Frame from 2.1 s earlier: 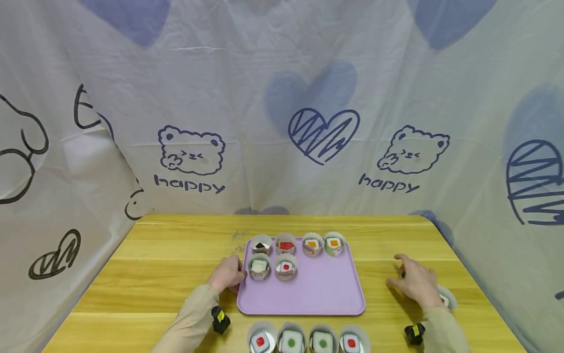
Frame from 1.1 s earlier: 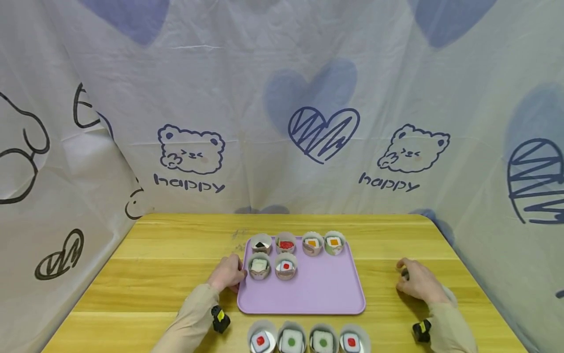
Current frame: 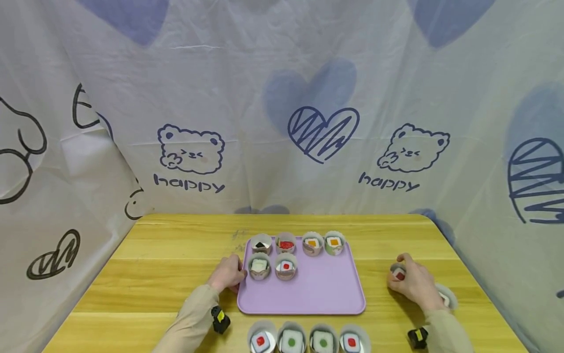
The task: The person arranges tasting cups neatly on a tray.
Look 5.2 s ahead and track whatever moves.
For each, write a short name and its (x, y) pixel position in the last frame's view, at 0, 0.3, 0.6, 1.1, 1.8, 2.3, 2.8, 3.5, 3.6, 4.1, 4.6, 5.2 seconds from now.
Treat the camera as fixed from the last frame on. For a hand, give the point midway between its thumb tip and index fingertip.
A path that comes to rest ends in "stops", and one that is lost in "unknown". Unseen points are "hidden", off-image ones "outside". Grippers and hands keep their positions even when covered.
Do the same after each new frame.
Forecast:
pink cup with dark red square sushi: (399, 274) (390, 272) (379, 270) (359, 268) (336, 267) (327, 267) (320, 267) (316, 266) stops
right hand: (387, 265) (378, 261) (367, 260) (348, 260) (325, 260) (319, 261) (315, 261) (311, 259) (311, 259) (333, 256) (381, 254) (416, 269)

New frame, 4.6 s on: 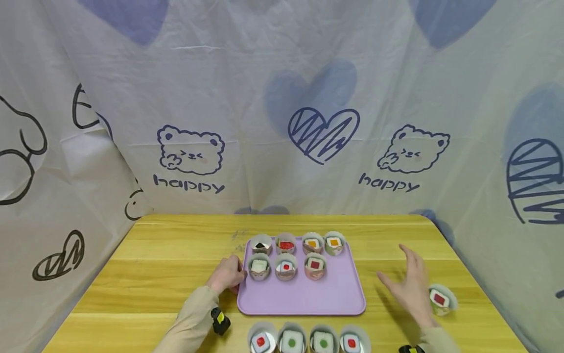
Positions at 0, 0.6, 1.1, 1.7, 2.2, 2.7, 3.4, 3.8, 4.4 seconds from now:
green cup with dark red square sushi: (441, 300) (441, 300) (441, 300) (437, 296) (436, 295) (430, 289) (400, 277) (383, 271) (361, 266)
right hand: (381, 255) (415, 269) (414, 278) (416, 285) (420, 286) (415, 281) (387, 270) (370, 265) (349, 260)

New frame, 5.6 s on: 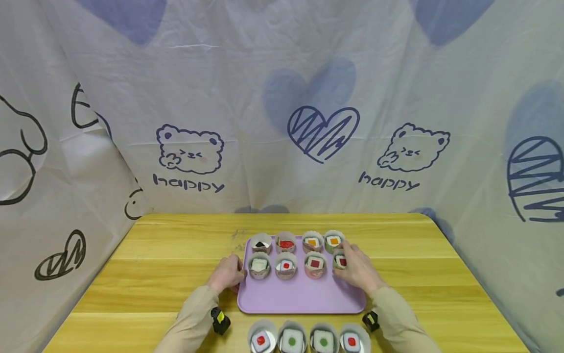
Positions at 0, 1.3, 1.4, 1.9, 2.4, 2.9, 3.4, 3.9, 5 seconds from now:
cup with red dot sushi: (263, 339) (263, 339) (263, 339) (263, 339) (263, 339) (263, 339) (263, 339) (262, 339) (257, 301)
left hand: (244, 268) (244, 269) (244, 268) (244, 268) (235, 268) (264, 291) (273, 333) (273, 337) (262, 297)
right hand: (331, 256) (337, 258) (341, 260) (349, 263) stops

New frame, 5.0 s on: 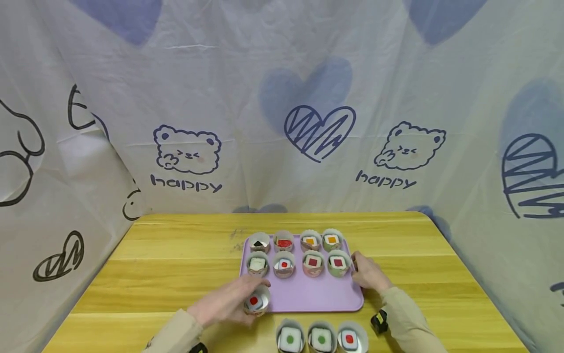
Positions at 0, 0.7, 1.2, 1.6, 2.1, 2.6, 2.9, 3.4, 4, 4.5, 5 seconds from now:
left hand: (261, 295) (259, 288) (256, 285) (255, 285) (257, 281) (278, 300) (293, 326) (299, 330) stops

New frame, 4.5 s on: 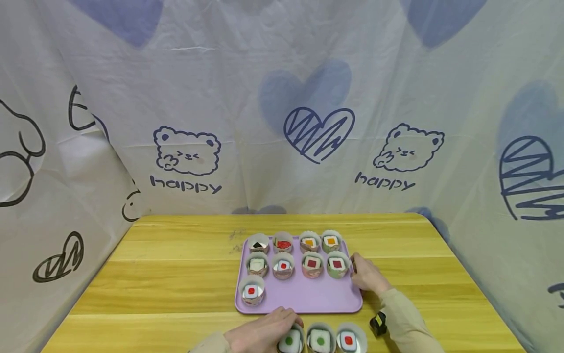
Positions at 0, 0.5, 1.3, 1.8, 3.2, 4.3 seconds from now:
cup with green dot sushi: (290, 339) (290, 339) (289, 301) (288, 292) (283, 290) (283, 290)
left hand: (295, 334) (296, 334) (290, 296) (289, 288) (236, 255) (241, 264)
right hand: (346, 265) (346, 265) (346, 265) (346, 264) (346, 265) (327, 271)

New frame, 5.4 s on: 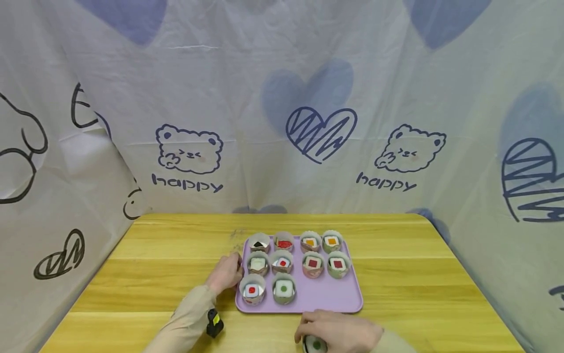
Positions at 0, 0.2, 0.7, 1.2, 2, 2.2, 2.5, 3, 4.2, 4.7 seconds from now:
cup with green dot sushi: (316, 343) (316, 343) (315, 342) (314, 329) (317, 296) (315, 294) stops
right hand: (298, 343) (299, 347) (300, 346) (306, 328) (309, 296) (307, 290) (305, 287) (305, 283) (326, 334) (329, 343)

